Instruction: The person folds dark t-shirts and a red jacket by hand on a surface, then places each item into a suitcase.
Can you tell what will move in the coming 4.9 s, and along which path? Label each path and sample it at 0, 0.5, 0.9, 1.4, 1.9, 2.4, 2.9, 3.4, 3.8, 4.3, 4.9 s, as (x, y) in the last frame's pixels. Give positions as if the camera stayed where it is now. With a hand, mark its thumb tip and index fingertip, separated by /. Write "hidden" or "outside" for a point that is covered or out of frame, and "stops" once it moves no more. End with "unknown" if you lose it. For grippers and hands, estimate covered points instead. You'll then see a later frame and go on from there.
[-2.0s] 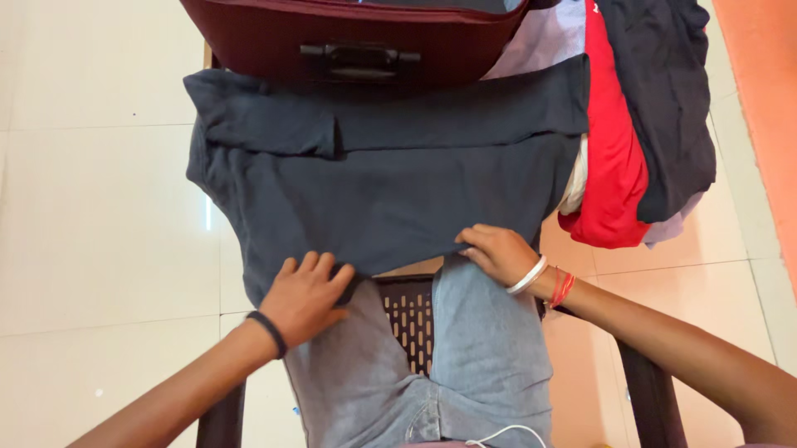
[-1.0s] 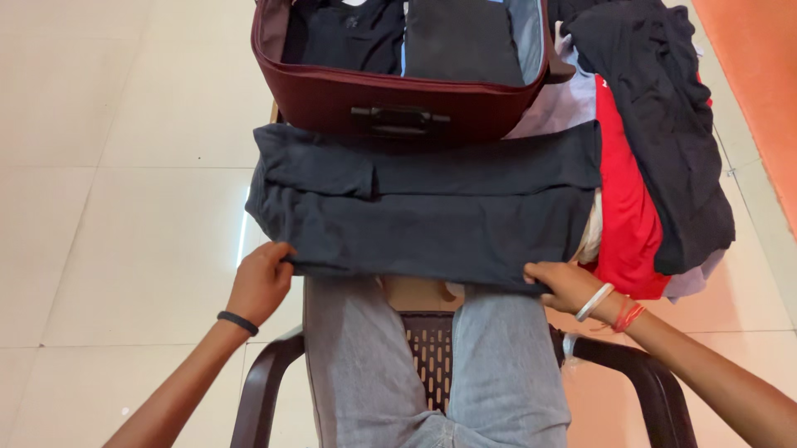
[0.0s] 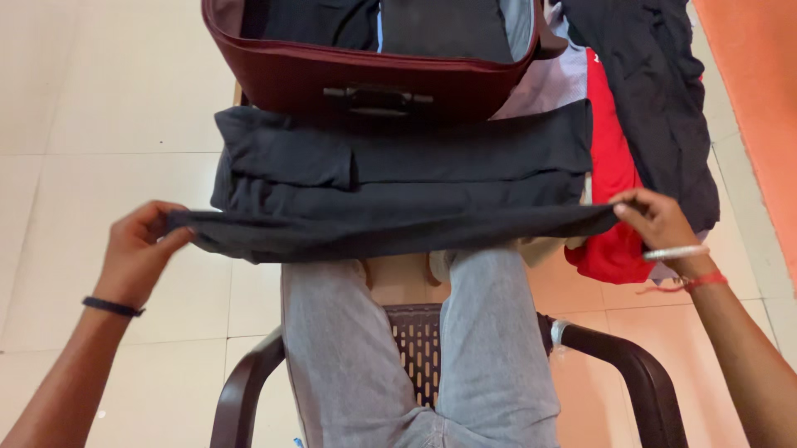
dark t-shirt with white print: (401, 187) (392, 172) (398, 177) (398, 168) (393, 188) stops
left hand: (192, 230)/(191, 218) (210, 123)/(207, 137) (246, 174)/(241, 155) (226, 132)/(229, 126) (124, 243)/(140, 239) (197, 164)/(206, 153) (243, 162)/(248, 147) (281, 170)/(280, 153) (426, 220)/(430, 204) (380, 218)/(378, 203) (345, 219)/(342, 206)
right hand: (618, 211)/(613, 206) (578, 145)/(585, 139) (577, 147)/(588, 139) (580, 149)/(588, 139) (610, 181)/(613, 169) (595, 159)/(599, 148) (579, 163)/(583, 150) (572, 160)/(598, 143) (569, 157)/(575, 154) (567, 160)/(580, 158) (578, 157)/(570, 165)

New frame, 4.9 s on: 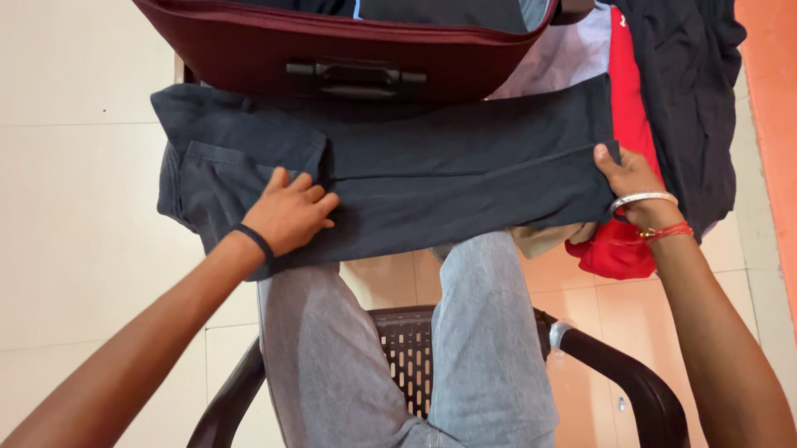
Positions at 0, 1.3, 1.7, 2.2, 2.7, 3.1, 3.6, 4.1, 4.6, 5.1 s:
dark t-shirt with white print: (386, 177) (381, 182) (351, 178) (316, 173) (308, 174) (307, 172) (309, 174) (305, 172) (317, 182) (300, 181)
left hand: (329, 224)/(324, 209) (274, 137)/(252, 142) (406, 147)/(434, 170) (388, 193)/(378, 156) (336, 201)/(324, 158) (331, 211)/(340, 189) (272, 211)/(261, 199) (148, 115)/(136, 114) (178, 104)/(181, 120) (158, 98)/(134, 64)
right hand: (599, 147)/(587, 154) (602, 157)/(621, 149) (510, 157)/(515, 120) (462, 191)/(465, 174) (442, 244)/(447, 212) (451, 241)/(446, 231) (451, 239)/(440, 232) (257, 295)/(229, 249) (228, 260)/(198, 227) (243, 288)/(227, 239)

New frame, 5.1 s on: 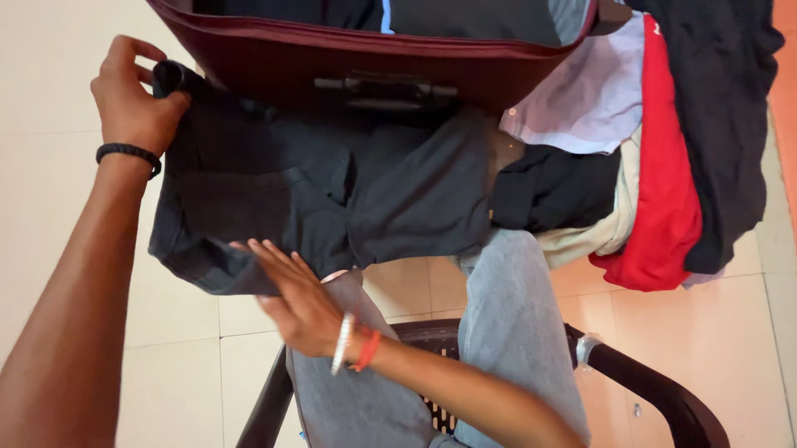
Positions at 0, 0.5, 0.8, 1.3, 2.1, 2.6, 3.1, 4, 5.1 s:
dark t-shirt with white print: (324, 189) (404, 197) (426, 193) (405, 192) (393, 186) (386, 200) (395, 193) (413, 204) (415, 249)
left hand: (179, 100)/(155, 65) (350, 39)/outside (436, 45)/outside (344, 116)/(339, 101) (360, 225)/(323, 212) (361, 229)/(324, 220) (376, 237)/(361, 222) (369, 216)/(381, 213) (353, 238)/(380, 249)
right hand: (267, 302)/(250, 251) (445, 263)/(403, 237) (455, 272)/(457, 242) (433, 261)/(465, 235) (452, 198)/(476, 175) (401, 161)/(420, 149) (443, 160)/(459, 102) (465, 203)/(470, 172) (481, 261)/(451, 260)

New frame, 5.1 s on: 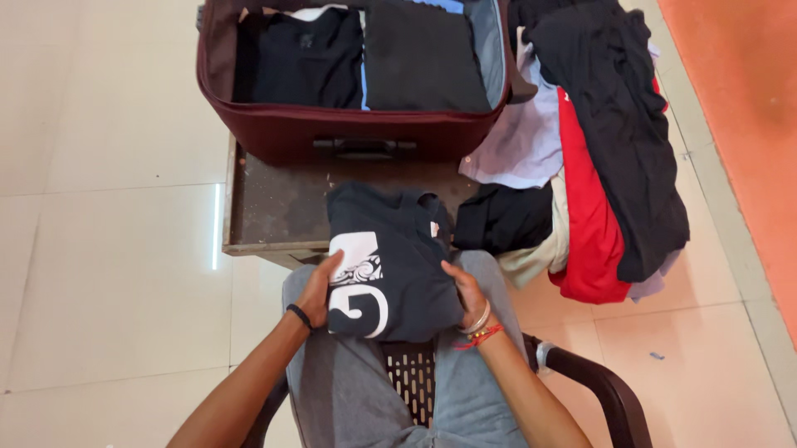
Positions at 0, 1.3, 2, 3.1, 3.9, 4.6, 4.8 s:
dark t-shirt with white print: (392, 261) (301, 38) (313, 59) (321, 91) (307, 63) stops
left hand: (341, 253)/(364, 262) (256, 71)/(249, 39) (283, 121)/(285, 97) (307, 56)/(304, 39) (295, 143)/(303, 87) (286, 143)/(307, 89) (292, 136)/(300, 86)
right hand: (444, 266)/(421, 268) (365, 65)/(353, 39) (364, 111)/(372, 63) (316, 61)/(326, 43) (340, 141)/(324, 90) (357, 149)/(325, 94) (356, 143)/(326, 93)

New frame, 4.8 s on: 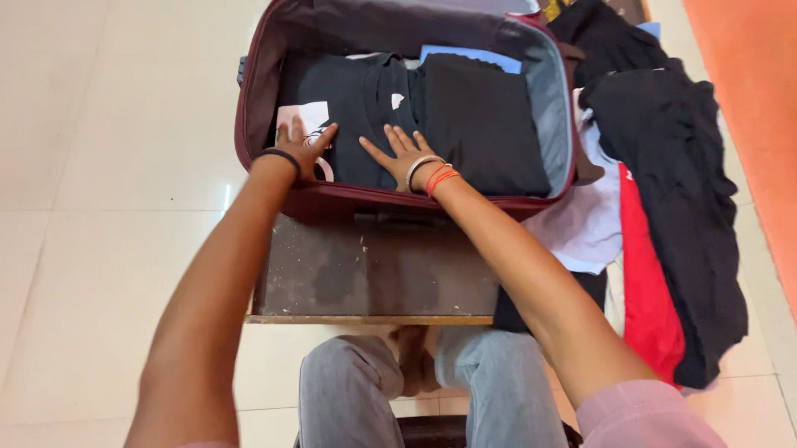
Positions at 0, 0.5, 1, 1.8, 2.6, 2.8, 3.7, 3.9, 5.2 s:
plain black t-shirt: (679, 205) (679, 205) (682, 195) (686, 219) (606, 304) (524, 343) (414, 375) (427, 353) (441, 385)
left hand: (321, 183)/(332, 127) (360, 275)/(345, 232) (401, 371)/(395, 347) (396, 355)/(392, 345) (447, 352)/(465, 368) (456, 326)/(470, 327) (242, 430)/(221, 408) outside/(228, 438) (432, 278)/(426, 280)
right hand: (392, 195)/(362, 139) (477, 268)/(464, 218) (659, 235)/(671, 222) (617, 276)/(640, 258) (494, 425)/(489, 399) outside outside outside (503, 339)/(506, 302)

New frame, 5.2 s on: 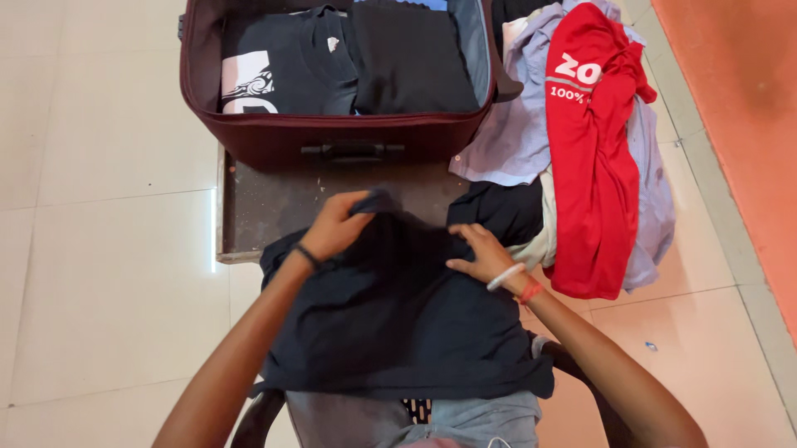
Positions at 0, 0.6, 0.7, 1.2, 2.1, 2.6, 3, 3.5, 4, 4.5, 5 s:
plain black t-shirt: (398, 311) (386, 308) (384, 309) (389, 278) (373, 248) (386, 272) (395, 276) (394, 290) (392, 293) (383, 271) (377, 240)
left hand: (374, 207)/(371, 211) (207, 223)/(235, 201) (177, 227)/(210, 205) (182, 215)/(187, 194) (341, 323)/(335, 313) (351, 386)/(352, 371) (300, 396)/(313, 381) (304, 239)/(311, 237) (314, 201)/(321, 185) (217, 171)/(217, 167) (163, 98)/(153, 78)
right hand: (449, 264)/(450, 232) (444, 254)/(443, 248) (459, 269)/(453, 264) (530, 197)/(530, 193) (468, 304)/(462, 280) (517, 326)/(517, 315) (549, 361)/(555, 349) (478, 239)/(472, 225) (472, 179)/(474, 164) (508, 146)/(513, 138) (508, 132)/(518, 130)

